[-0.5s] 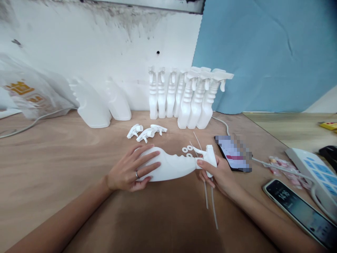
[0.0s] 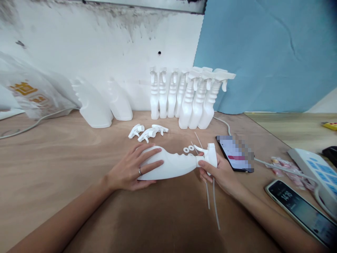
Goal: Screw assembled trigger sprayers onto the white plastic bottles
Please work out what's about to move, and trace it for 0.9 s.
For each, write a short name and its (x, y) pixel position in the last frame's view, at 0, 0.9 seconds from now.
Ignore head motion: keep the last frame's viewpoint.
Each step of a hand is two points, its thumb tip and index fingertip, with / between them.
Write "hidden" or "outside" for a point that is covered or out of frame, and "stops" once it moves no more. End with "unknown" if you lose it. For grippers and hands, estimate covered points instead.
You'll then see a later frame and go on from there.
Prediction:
left hand: (153, 178)/(164, 162) (181, 177)/(195, 149)
right hand: (198, 160)/(200, 159) (194, 170)/(198, 166)

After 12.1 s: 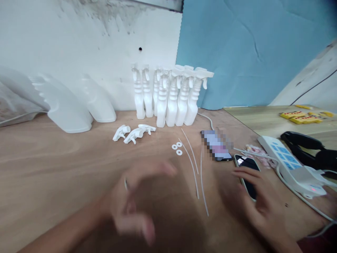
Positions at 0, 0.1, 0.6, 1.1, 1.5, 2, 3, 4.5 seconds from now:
white trigger sprayer head: (134, 135) (134, 135) (136, 133) (135, 141) (164, 158) (169, 166) stops
small white ring gasket: (179, 153) (179, 153) (178, 159) (177, 165) (177, 159) (170, 162) hidden hidden
thin translucent dip tube: (192, 150) (192, 150) (192, 150) (192, 150) (192, 150) (192, 150) (191, 147) (182, 143)
left hand: (154, 208)/(161, 170) (141, 150)/(141, 138) (142, 147)/(141, 138) (140, 146)/(139, 135) (157, 163)/(161, 153) (161, 171)/(167, 161) (163, 172)/(168, 163) (162, 172)/(166, 167)
right hand: (241, 185)/(235, 175) (212, 187)/(201, 179) (181, 162)/(176, 162) (178, 166)/(174, 166) (182, 161)/(175, 160) (176, 171)/(170, 162) (190, 151)/(188, 146) (181, 141)/(181, 140)

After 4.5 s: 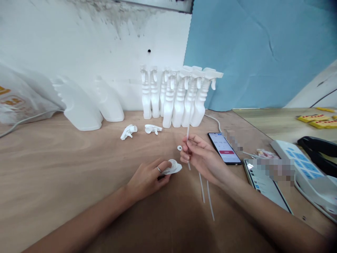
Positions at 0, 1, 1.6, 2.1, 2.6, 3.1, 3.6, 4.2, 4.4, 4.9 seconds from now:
thin translucent dip tube: (188, 144) (180, 136) (182, 132) (181, 133) (183, 132) (182, 130) (182, 130) (180, 130) (174, 132) (178, 132)
left hand: (167, 173)/(171, 168) (165, 173)/(171, 160) (165, 173)/(170, 163) (165, 173)/(168, 166) (166, 175)/(167, 168) (165, 174)/(168, 167) (165, 175)/(170, 167) (166, 174)/(169, 168) (167, 175)/(167, 171) (165, 173)/(171, 163)
right hand: (187, 142)/(187, 141) (177, 130)/(182, 147) (176, 132)/(179, 151) (174, 137)/(176, 157) (179, 131)/(180, 151) (174, 130)/(177, 150) (177, 127)/(180, 147) (174, 130)/(177, 151) (165, 140)/(172, 157) (230, 165)/(231, 146)

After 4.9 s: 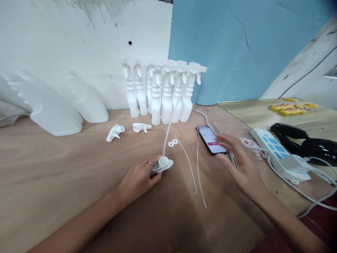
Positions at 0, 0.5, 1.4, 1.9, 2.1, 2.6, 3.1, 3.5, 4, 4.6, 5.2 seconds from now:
thin translucent dip tube: (168, 130) (163, 130) stops
right hand: (218, 156)/(217, 138) (238, 185)/(246, 164) (243, 185)/(258, 167) (261, 191)/(257, 186) (261, 193)/(255, 188) (258, 188)/(257, 178) (259, 186)/(257, 179) (261, 187)/(257, 180) (264, 191)/(256, 184) (257, 180)/(254, 170) (248, 169)/(242, 158)

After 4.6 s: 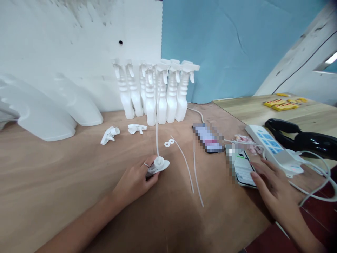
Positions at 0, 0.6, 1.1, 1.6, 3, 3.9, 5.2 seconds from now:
right hand: (253, 174)/(250, 165) (244, 164)/(238, 154) (252, 159)/(241, 151) (251, 159)/(240, 151) (264, 172)/(246, 171) (244, 161)/(233, 153) (254, 157)/(240, 153)

